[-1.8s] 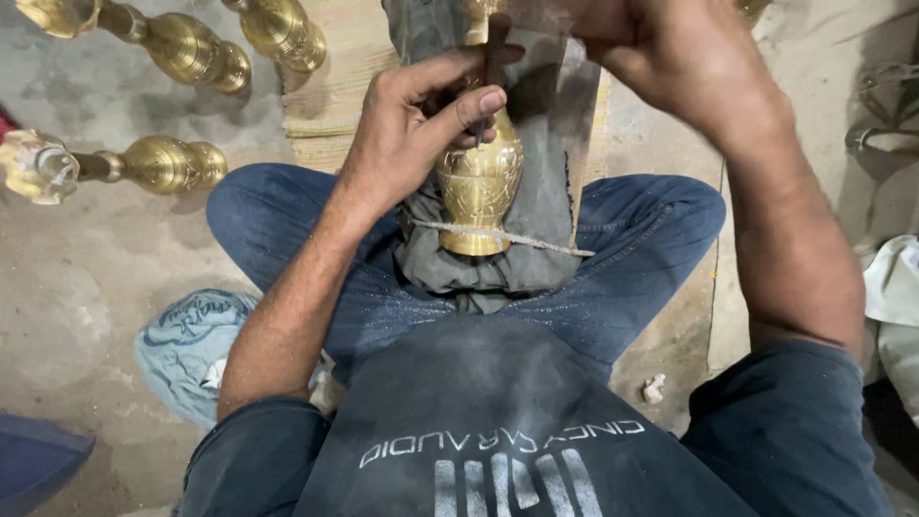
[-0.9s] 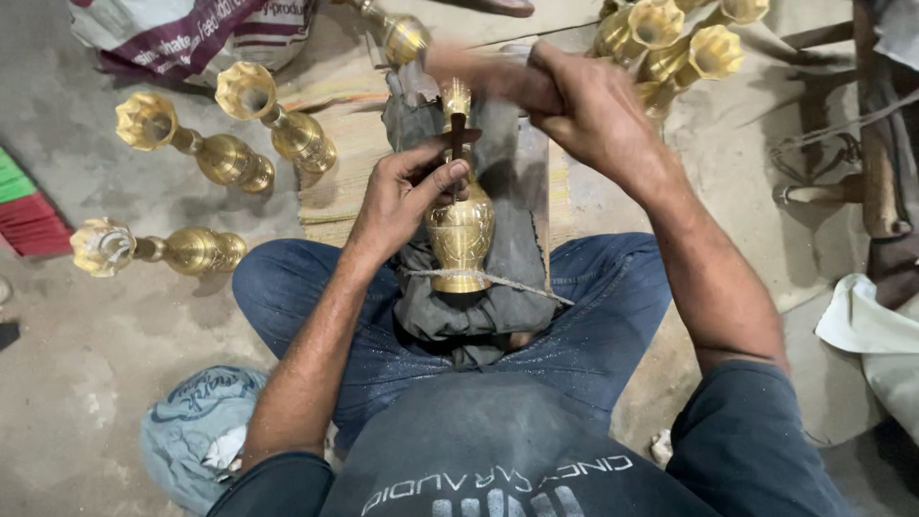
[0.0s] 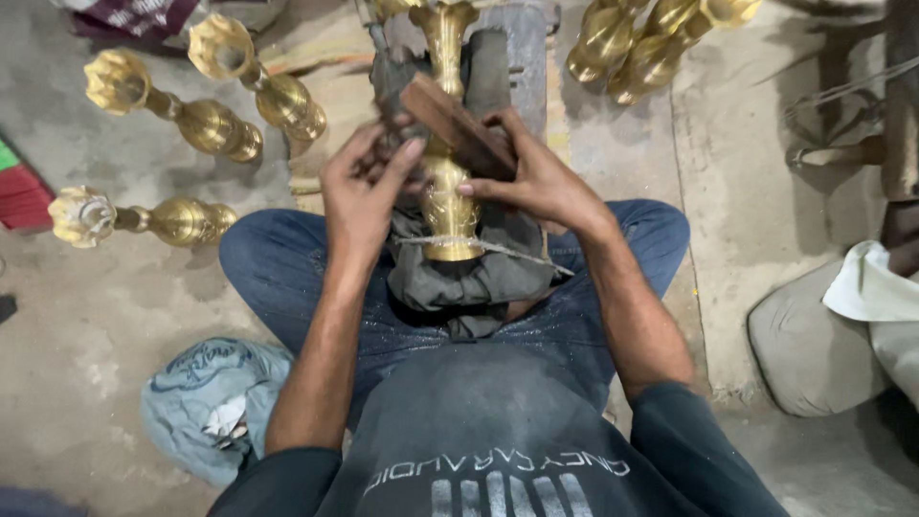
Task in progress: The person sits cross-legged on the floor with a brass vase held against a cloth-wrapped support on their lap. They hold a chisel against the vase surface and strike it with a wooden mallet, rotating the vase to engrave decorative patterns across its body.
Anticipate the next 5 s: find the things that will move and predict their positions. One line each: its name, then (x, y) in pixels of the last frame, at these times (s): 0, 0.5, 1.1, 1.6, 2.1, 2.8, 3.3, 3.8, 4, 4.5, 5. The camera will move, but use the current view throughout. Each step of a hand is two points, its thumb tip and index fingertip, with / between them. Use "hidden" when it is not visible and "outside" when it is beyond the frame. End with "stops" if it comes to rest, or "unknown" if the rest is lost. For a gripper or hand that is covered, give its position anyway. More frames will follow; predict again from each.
engraved brass vase: (448, 155) (387, 291) stops
dark metal chisel: (388, 144) (434, 143) (413, 171) (389, 191) (394, 199) (412, 205) (417, 206) (411, 219) (416, 223) (446, 243) (451, 239)
wooden block mallet: (462, 129) (504, 101) (488, 107) (470, 128) (485, 140) (467, 144) (509, 146) (507, 163) (506, 165) (504, 177) (497, 182)
left hand: (417, 148)/(411, 118) (448, 163)/(448, 133) (423, 191)/(423, 162) (400, 210)/(402, 181) (403, 218)/(404, 189) (422, 226)/(425, 196) (428, 224)/(430, 196) (420, 236)/(423, 207) (423, 243)/(428, 210) (453, 264)/(459, 229) (456, 254)/(462, 222)
right hand: (472, 192)/(491, 129) (511, 150)/(527, 109) (495, 132)/(513, 110) (474, 157)/(491, 135) (479, 167)/(497, 149) (494, 169)/(516, 152) (503, 170)/(520, 152) (490, 178)/(508, 167) (502, 187)/(519, 175) (527, 205)/(548, 191) (532, 210)/(543, 188)

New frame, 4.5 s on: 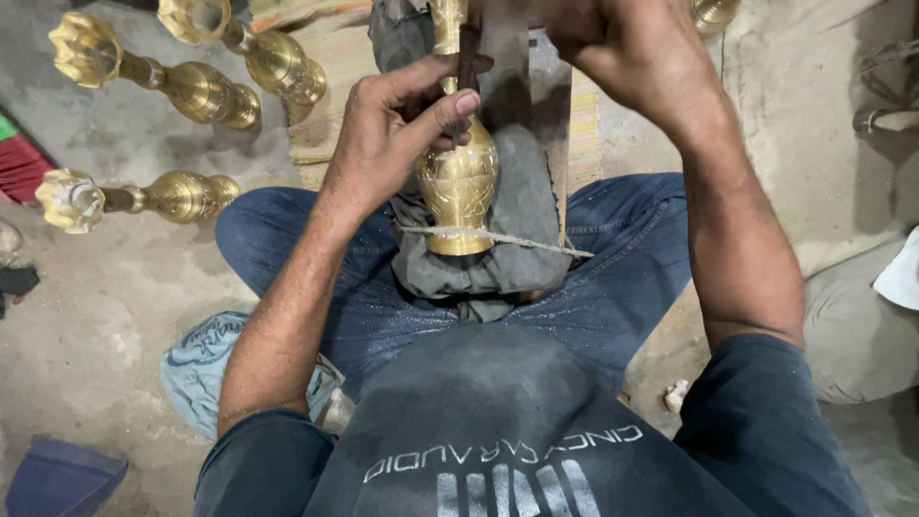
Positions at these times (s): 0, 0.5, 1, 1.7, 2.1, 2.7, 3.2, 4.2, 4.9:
engraved brass vase: (457, 144) (457, 144) (474, 125) (451, 103) stops
dark metal chisel: (465, 79) (472, 78) outside (569, 92) (571, 103) (539, 76) (538, 77) (536, 73) (550, 80)
wooden block mallet: (538, 11) (529, 18) (485, 81) (656, 46) (649, 72) (700, 43) (682, 43) (635, 38) (683, 60)
left hand: (475, 103)/(482, 65) (477, 95)/(485, 58) (435, 13)/outside (587, 120)/(601, 63) (578, 124)/(584, 77) (543, 100)/(544, 54) (543, 102)/(542, 60) (539, 99)/(538, 56) (553, 105)/(557, 62)
right hand: (566, 52)/(594, 27) (572, 57)/(588, 21) (477, 166)/(524, 71) (632, 113)/(674, 59) (659, 122)/(690, 66) (650, 60)/(675, 34) (649, 62)/(682, 40) (641, 84)/(664, 60) (642, 94)/(674, 66)

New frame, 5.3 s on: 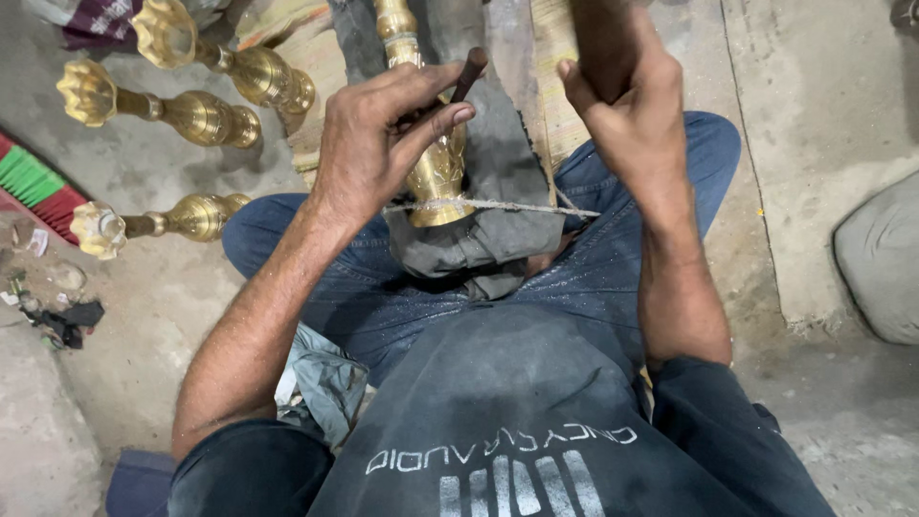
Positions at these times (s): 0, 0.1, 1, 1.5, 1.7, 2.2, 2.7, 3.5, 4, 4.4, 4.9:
dark metal chisel: (459, 93) (460, 96) (482, 111) (468, 88) (468, 80) (467, 69) (464, 48) (469, 23) (470, 14) outside outside
wooden block mallet: (606, 40) (537, 57) (578, 71) (631, 45) (633, 39) (555, 44) (605, 32) (572, 9) outside outside outside
left hand: (466, 121)/(462, 71) (468, 121)/(465, 72) (486, 137)/(485, 85) (476, 115)/(473, 64) (476, 108)/(474, 55) (477, 96)/(480, 42) (471, 76)/(474, 20) (473, 50)/outside (470, 42)/outside (466, 17)/outside outside
right hand: (582, 82)/(595, 54) (586, 83)/(599, 51) (595, 104)/(617, 81) (580, 88)/(601, 59) (581, 82)/(608, 59) (598, 80)/(606, 58) (581, 70)/(603, 39) (584, 46)/(609, 22) (585, 36)/(605, 18) (573, 17)/(595, 2) outside

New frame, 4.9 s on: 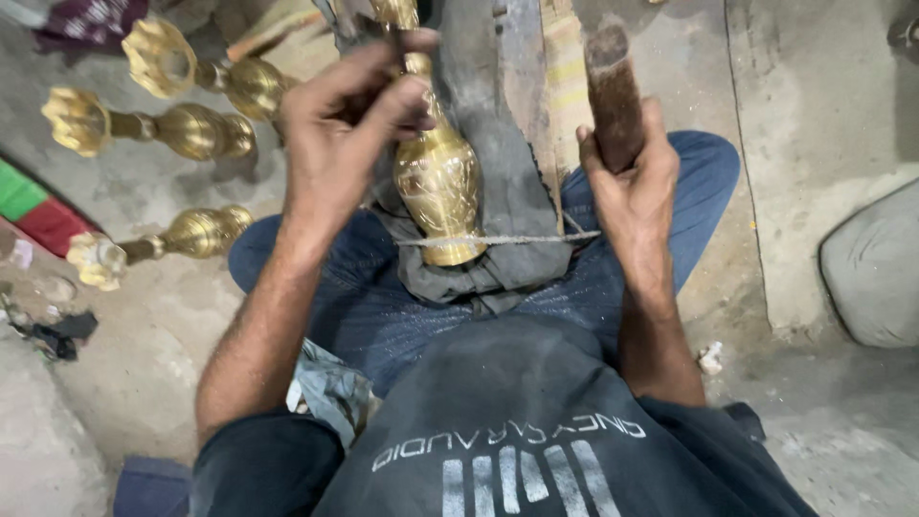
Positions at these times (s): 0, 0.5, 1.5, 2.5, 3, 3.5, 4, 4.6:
dark metal chisel: (399, 65) (492, 87) (541, 57) (553, 14) outside outside outside outside
wooden block mallet: (615, 101) (584, 85) (629, 3) outside outside outside outside outside
left hand: (430, 100)/(427, 53) (502, 124)/(496, 76) (545, 92)/(544, 40) (558, 50)/outside (558, 35)/outside (551, 23)/outside (554, 14)/outside (562, 4)/outside
right hand: (585, 131)/(618, 124) (594, 124)/(610, 92) (670, 39)/(705, 5) (682, 5)/outside outside outside outside outside

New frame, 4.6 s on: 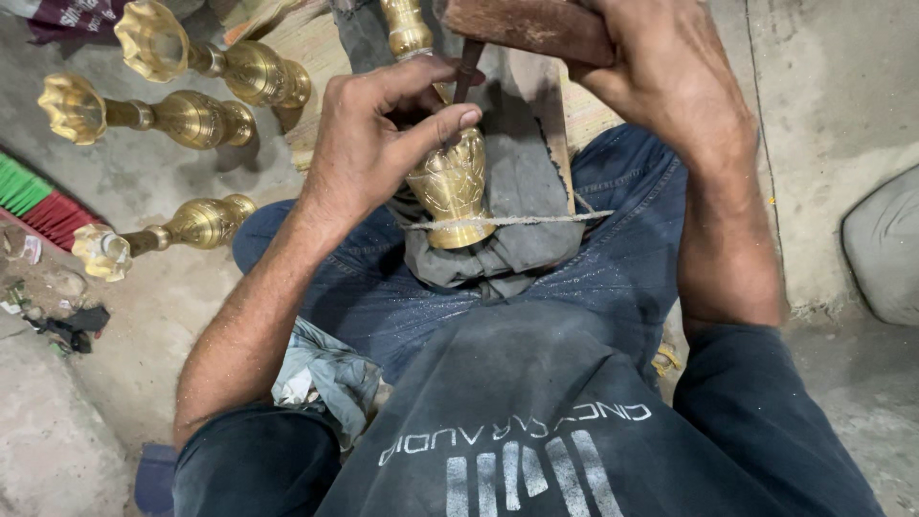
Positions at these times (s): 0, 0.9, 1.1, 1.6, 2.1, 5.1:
dark metal chisel: (462, 83) (462, 71) (460, 65) (464, 64) (458, 59) (471, 22)
wooden block mallet: (528, 24) (526, 9) (595, 8) outside outside outside
left hand: (470, 112)/(461, 67) (469, 104)/(458, 57) (468, 97)/(460, 50) (474, 95)/(461, 47) (470, 86)/(457, 45) (488, 47)/(478, 4)
right hand: (587, 59)/(590, 35) (576, 16)/(623, 32) (569, 23)/(607, 29) (590, 33)/(618, 15) (580, 19)/outside outside

